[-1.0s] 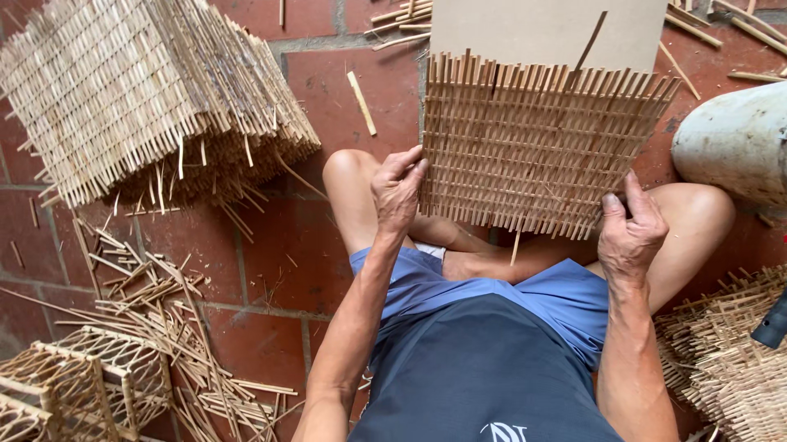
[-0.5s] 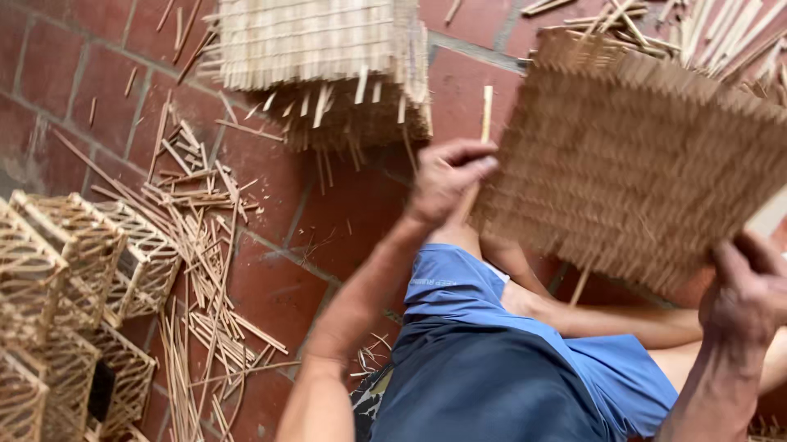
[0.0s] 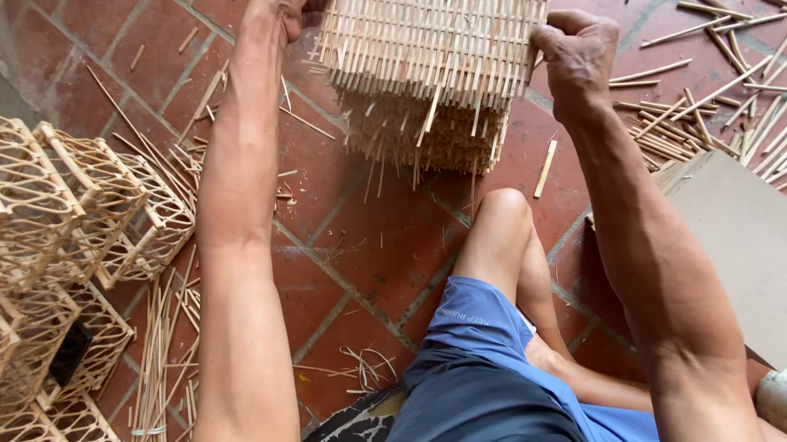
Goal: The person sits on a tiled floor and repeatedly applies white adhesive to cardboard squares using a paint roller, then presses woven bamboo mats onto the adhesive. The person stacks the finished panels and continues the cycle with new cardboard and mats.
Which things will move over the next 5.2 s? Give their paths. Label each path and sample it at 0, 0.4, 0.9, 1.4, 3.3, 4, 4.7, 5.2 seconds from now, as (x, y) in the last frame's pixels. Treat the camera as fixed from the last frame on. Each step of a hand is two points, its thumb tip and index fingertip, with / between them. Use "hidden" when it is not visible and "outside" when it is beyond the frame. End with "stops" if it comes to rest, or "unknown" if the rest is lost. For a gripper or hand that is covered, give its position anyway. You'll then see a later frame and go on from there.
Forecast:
left hand: outside outside/(341, 7) (345, 11)/(344, 2) (334, 5)/outside (497, 29)/outside (577, 294)/(572, 285) (522, 280)/(524, 276) (559, 255)/(559, 245)
right hand: (535, 26)/(530, 14) (527, 45)/(519, 48) (520, 49)/(515, 62) (522, 48)/(520, 52) unknown

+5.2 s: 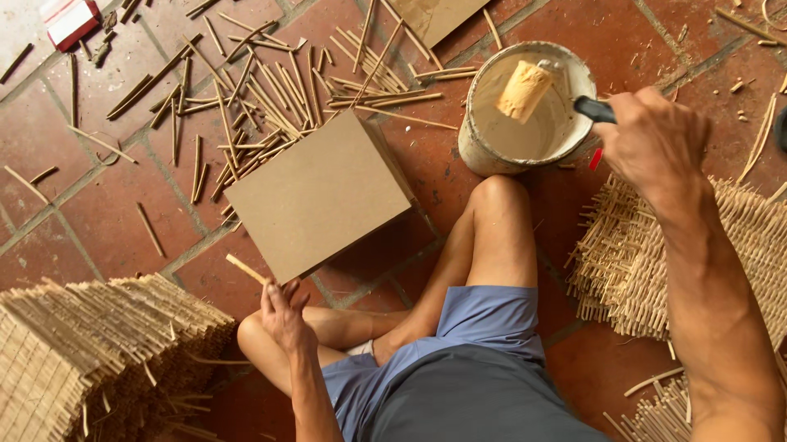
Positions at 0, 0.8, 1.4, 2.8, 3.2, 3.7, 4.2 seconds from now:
paint roller with black handle: (547, 93) (573, 94) (566, 113) (297, 161) (355, 132) (351, 117) (302, 143)
left hand: (276, 291)/(279, 280) (284, 258)/(271, 248) (377, 267)/(368, 251) (296, 250)/(283, 241) (303, 249)/(296, 243) stops
right hand: (612, 115)/(626, 129) (614, 152)/(614, 146) (620, 154)/(603, 162) (391, 142)/(379, 122) (438, 103)/(421, 77) (418, 72)/(413, 57) (366, 100)/(360, 89)

